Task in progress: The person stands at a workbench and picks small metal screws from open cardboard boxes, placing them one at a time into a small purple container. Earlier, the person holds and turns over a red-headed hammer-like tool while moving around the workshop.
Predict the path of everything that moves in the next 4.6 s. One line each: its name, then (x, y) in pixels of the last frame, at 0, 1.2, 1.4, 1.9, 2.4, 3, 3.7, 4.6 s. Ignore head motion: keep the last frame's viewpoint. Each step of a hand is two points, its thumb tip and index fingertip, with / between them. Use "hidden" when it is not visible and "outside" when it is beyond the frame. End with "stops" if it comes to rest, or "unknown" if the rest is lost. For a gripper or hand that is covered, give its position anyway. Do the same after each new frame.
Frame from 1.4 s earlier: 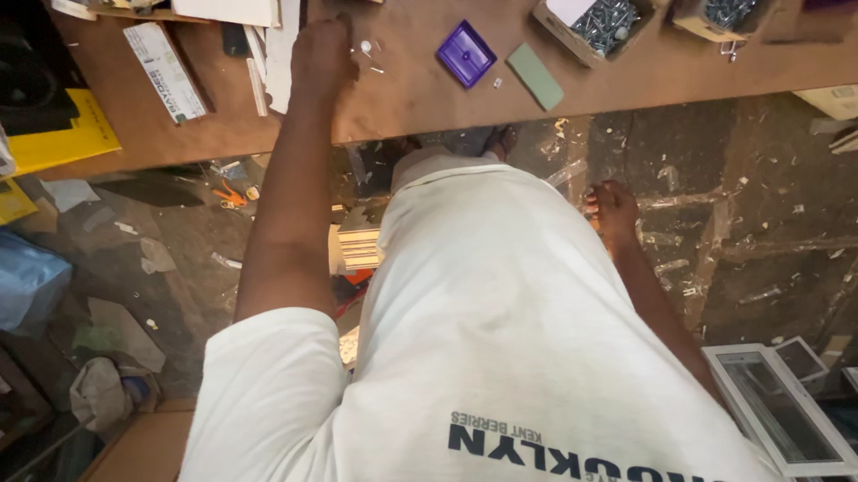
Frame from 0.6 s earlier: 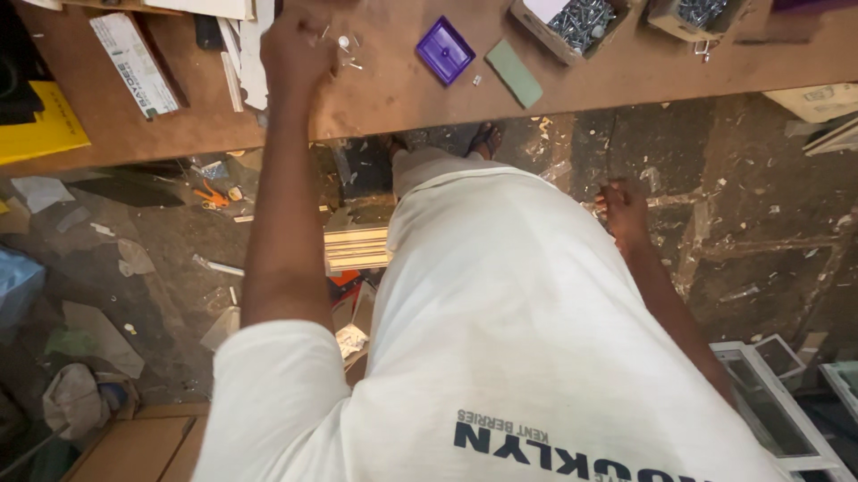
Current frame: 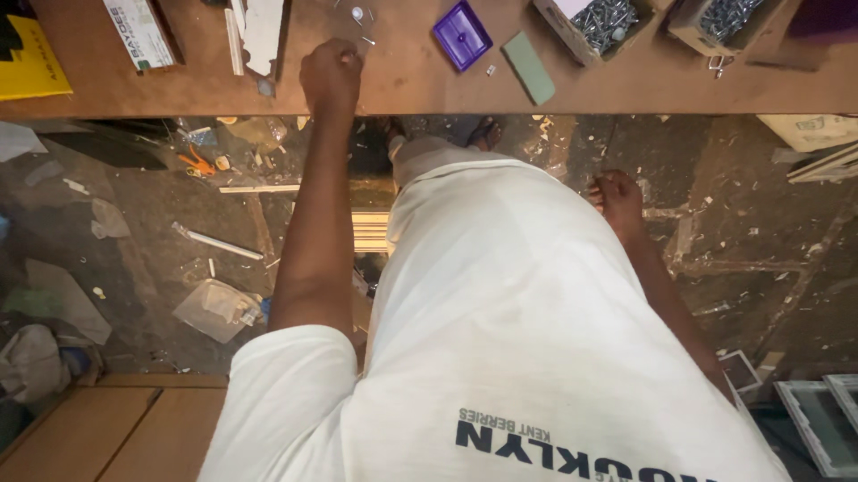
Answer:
few small metal screws: (366, 40) (360, 33) (359, 34) (334, 3) (337, 17) (339, 33) (342, 43) (361, 11)
left hand: (355, 54)/(353, 45) (365, 37)/(348, 36) (368, 42)/(359, 39) (328, 12)/outside outside (335, 2)/(337, 5) (345, 16)/(345, 25) (364, 8)/(357, 18)

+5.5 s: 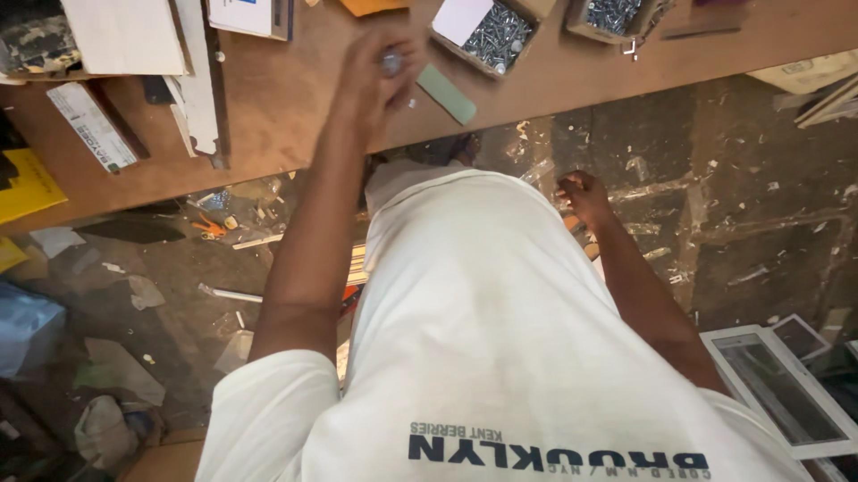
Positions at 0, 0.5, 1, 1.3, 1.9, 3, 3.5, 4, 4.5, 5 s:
red screw-on hammer tip: hidden hidden hidden outside hidden hidden (532, 19) (441, 110) (400, 136) (351, 130)
few small metal screws: (408, 63) (473, 59) hidden hidden hidden hidden hidden hidden hidden hidden
left hand: (389, 27)/(403, 30) (483, 18)/(491, 23) outside outside (355, 124)/(353, 113) (356, 181)/(345, 169) (215, 13)/(204, 2) outside outside outside
right hand: (556, 174)/(553, 176) (550, 163)/(548, 168) (552, 161)/(548, 166) (551, 154)/(549, 155) (483, 36)/(481, 36) outside (531, 3)/outside (462, 127)/(466, 97) (417, 159)/(433, 130) (372, 162)/(392, 128)

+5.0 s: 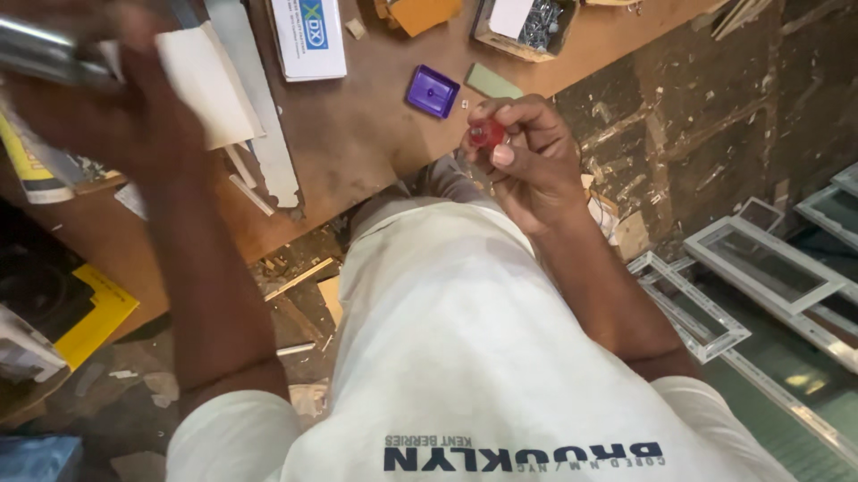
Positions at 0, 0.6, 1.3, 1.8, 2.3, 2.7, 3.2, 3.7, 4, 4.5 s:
steel hammer with red tips and black grip: (54, 56) (466, 108) (547, 131) (548, 132) (552, 129) (548, 130) (547, 131) (551, 125) (520, 87) (513, 142)
red screw-on hammer tip: (487, 134) (530, 119) (606, 132) (606, 131) (606, 125) (580, 118) (583, 118) (601, 102) (534, 7) hidden
left hand: (138, 44)/(85, 24) (467, 132)/(471, 94) (547, 152)/(530, 116) (546, 150)/(543, 120) (554, 146)/(539, 112) (563, 150)/(548, 114) (558, 151)/(543, 117) (577, 144)/(568, 122) (554, 94)/(522, 74) (483, 94)/(460, 89)
right hand: (498, 158)/(509, 123) (522, 132)/(547, 118) (588, 137)/(609, 130) (587, 134)/(610, 126) (587, 136)/(611, 114) (582, 129)/(565, 110) (573, 135)/(560, 122) (567, 142)/(524, 105) (513, 138)/(515, 121) (551, 167)/(553, 135)

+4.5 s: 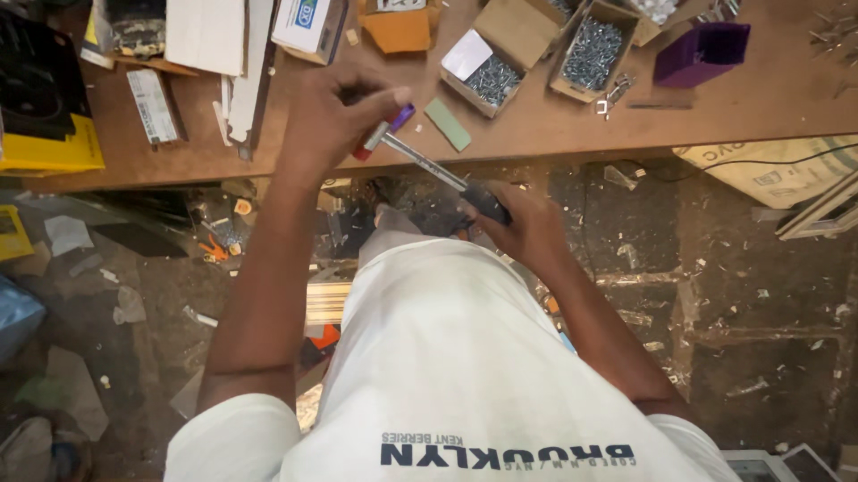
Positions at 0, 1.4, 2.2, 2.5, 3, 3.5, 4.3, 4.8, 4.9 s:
steel hammer with red tips and black grip: (429, 165) (406, 153) (410, 151) (387, 156) (393, 161) (392, 171) stops
red screw-on hammer tip: hidden hidden (371, 100) (340, 103) (333, 119) (328, 122) (321, 127) (337, 134) (340, 132)
left hand: (394, 95)/(389, 94) (334, 201)/(335, 194) (348, 121)/(347, 102) (338, 109)/(345, 104) (339, 133)/(330, 127) (349, 135)/(340, 137) (326, 144)/(313, 107) (324, 122)/(340, 132) (327, 122)/(346, 153)
right hand: (471, 216)/(481, 185) (420, 189)/(433, 177) (426, 190)/(423, 201) (411, 196)/(406, 205) (420, 220)/(427, 215) (417, 222)/(433, 202) (430, 230)/(440, 230) (423, 231)/(431, 227) (423, 231)/(431, 226)

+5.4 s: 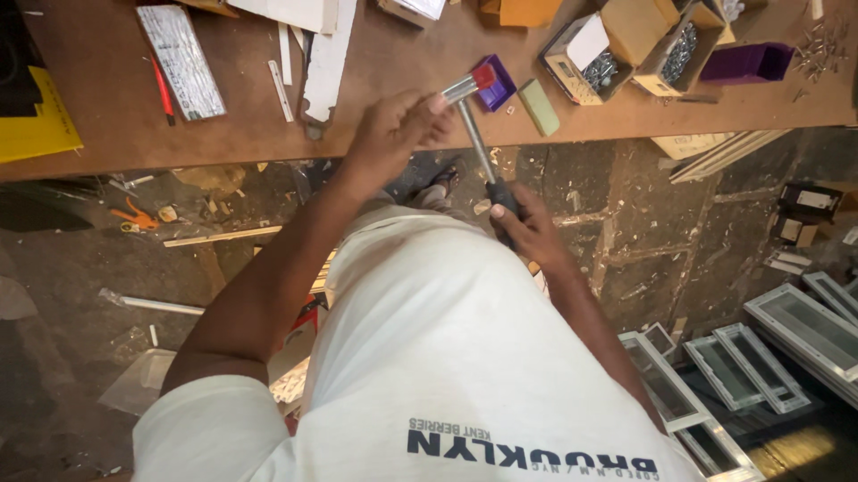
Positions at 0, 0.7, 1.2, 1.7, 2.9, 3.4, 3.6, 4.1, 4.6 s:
steel hammer with red tips and black grip: (481, 150) (483, 149) (474, 151) (469, 153) (556, 192) (546, 187) (538, 198) (525, 203) (513, 211)
red screw-on hammer tip: (434, 109) (434, 104) (424, 109) (421, 110) (540, 151) (543, 146) (536, 153) (519, 170) (501, 186)
left hand: (444, 114)/(447, 103) (438, 123)/(435, 88) (436, 127)/(425, 75) (438, 125)/(430, 91) (547, 149)/(535, 143) (548, 157)/(541, 137) (538, 166)/(523, 160) (515, 157)/(499, 184) (519, 167)/(496, 178)
right hand: (494, 210)/(492, 197) (494, 211)/(493, 198) (488, 212)/(487, 201) (485, 215)/(487, 194) (555, 240)/(555, 220) (538, 234)/(541, 222) (534, 237)/(540, 221) (528, 236)/(540, 221) (510, 248)/(517, 235)

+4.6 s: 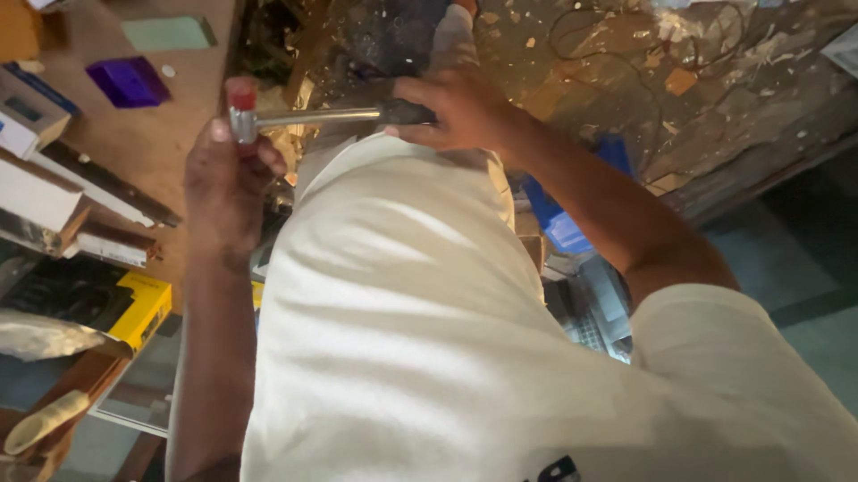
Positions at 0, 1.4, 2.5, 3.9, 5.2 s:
steel hammer with red tips and black grip: (328, 116) (344, 163) outside (209, 151) (157, 245)
red screw-on hammer tip: (247, 149) hidden (335, 82) hidden (270, 254)
left hand: (219, 127)/(250, 133) (326, 199)/(326, 188) (324, 94)/(349, 66) (229, 206)/(234, 175) (275, 260)/(277, 248)
right hand: (394, 135)/(403, 99) (387, 166)/(385, 130) outside (242, 115)/(232, 96) (182, 217)/(158, 224)

